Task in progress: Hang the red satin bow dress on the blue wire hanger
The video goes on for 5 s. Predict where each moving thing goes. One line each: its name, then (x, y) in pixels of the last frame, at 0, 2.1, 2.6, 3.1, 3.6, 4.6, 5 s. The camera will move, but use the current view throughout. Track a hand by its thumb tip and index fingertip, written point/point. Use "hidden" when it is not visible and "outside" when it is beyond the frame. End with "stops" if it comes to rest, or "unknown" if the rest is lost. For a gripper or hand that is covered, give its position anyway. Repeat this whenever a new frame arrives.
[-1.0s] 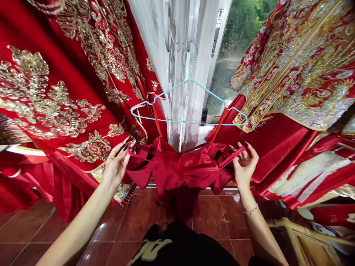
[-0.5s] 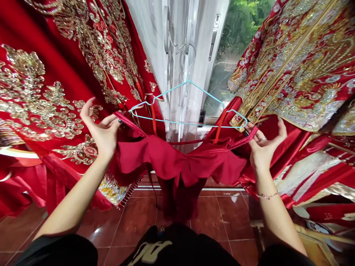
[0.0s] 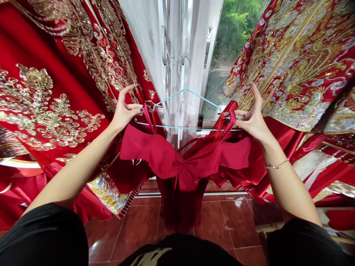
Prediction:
red satin bow dress: (183, 170) (181, 166) (182, 165) (184, 164) (182, 159) (184, 165) (182, 165)
left hand: (146, 109)/(133, 88) (163, 110)/(156, 109) (163, 106)/(154, 109) (167, 95)/(156, 101) (152, 134)/(154, 134) (164, 117)/(158, 94) (157, 117)/(157, 101)
right hand: (229, 122)/(248, 85) (214, 108)/(213, 107) unknown

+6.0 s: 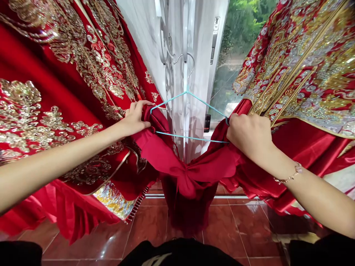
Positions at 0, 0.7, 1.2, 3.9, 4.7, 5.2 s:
red satin bow dress: (186, 176) (187, 176) (188, 177) (182, 213) (183, 213) (184, 192)
left hand: (151, 125)/(153, 106) (150, 125)/(153, 105) (145, 116)/(148, 103) unknown
right hand: (225, 121)/(225, 125) (229, 124)/(229, 130) (238, 124)/(238, 126) (218, 192)/(218, 197) (215, 193)/(211, 192) (234, 144)/(236, 133)

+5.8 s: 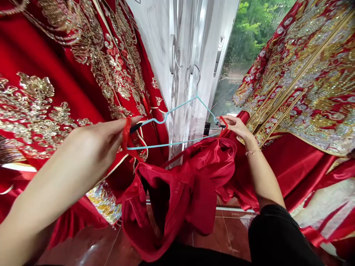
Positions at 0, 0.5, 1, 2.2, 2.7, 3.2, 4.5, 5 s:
red satin bow dress: (179, 191) (180, 186) (186, 187) (180, 188) (180, 192) (183, 190) (183, 184) (186, 181)
left hand: (127, 133)/(139, 127) (142, 119)/(139, 125) (148, 121)/(151, 121) (136, 180)/(141, 175) (134, 184)/(136, 177) (119, 192)/(121, 175) (126, 140)/(80, 94) (145, 125)/(123, 90)
right hand: (219, 124)/(217, 118) (229, 134)/(226, 124) (230, 136)/(226, 125) (224, 172)/(224, 171) (233, 168)/(235, 161) (236, 175)/(236, 167) (249, 135)/(252, 128) (238, 125)/(235, 120)

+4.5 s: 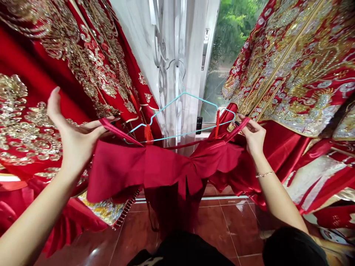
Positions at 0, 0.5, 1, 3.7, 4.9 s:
red satin bow dress: (177, 176) (180, 173) (181, 175) (187, 166) (180, 178)
left hand: (115, 139)/(58, 93) (134, 122)/(106, 86) (137, 117)/(132, 100) (154, 117)/(149, 119) (152, 127)/(146, 117)
right hand: (236, 125)/(239, 118) (226, 116)/(224, 111) (218, 114)/(216, 107) (228, 103)/(232, 97) (203, 120)/(207, 110)

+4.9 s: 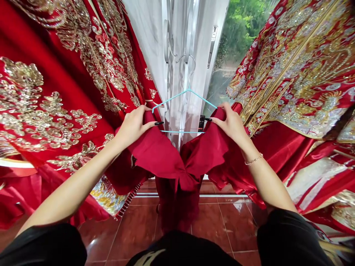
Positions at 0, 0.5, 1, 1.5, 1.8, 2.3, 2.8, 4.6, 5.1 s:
red satin bow dress: (182, 174) (181, 171) (181, 170) (179, 169) (183, 170) (180, 171) (181, 169) (186, 177) (185, 203)
left hand: (157, 122)/(152, 111) (163, 142)/(169, 137) (164, 220)/(171, 213) (158, 148)/(167, 140) (150, 126)/(161, 130) (145, 128)/(152, 136) (139, 126)/(141, 136) (125, 148)/(122, 154) (139, 201)/(137, 209)
right hand: (208, 117)/(212, 107) (223, 128)/(210, 121) (195, 233)/(179, 214) (221, 139)/(206, 129) (228, 126)/(214, 127) (228, 124)/(215, 127) (232, 125)/(219, 129) unknown

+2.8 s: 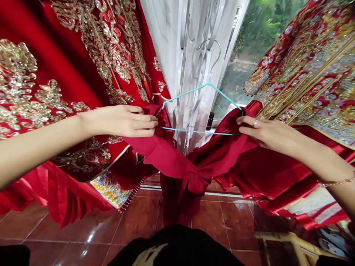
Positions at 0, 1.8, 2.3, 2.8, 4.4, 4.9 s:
red satin bow dress: (189, 171) (194, 181) (190, 206) (177, 215) (179, 203) (181, 180)
left hand: (146, 124)/(149, 134) (131, 148)/(127, 153) (143, 202)/(141, 210) (141, 192)/(150, 186) (138, 168)/(138, 169) (126, 106)/(127, 112)

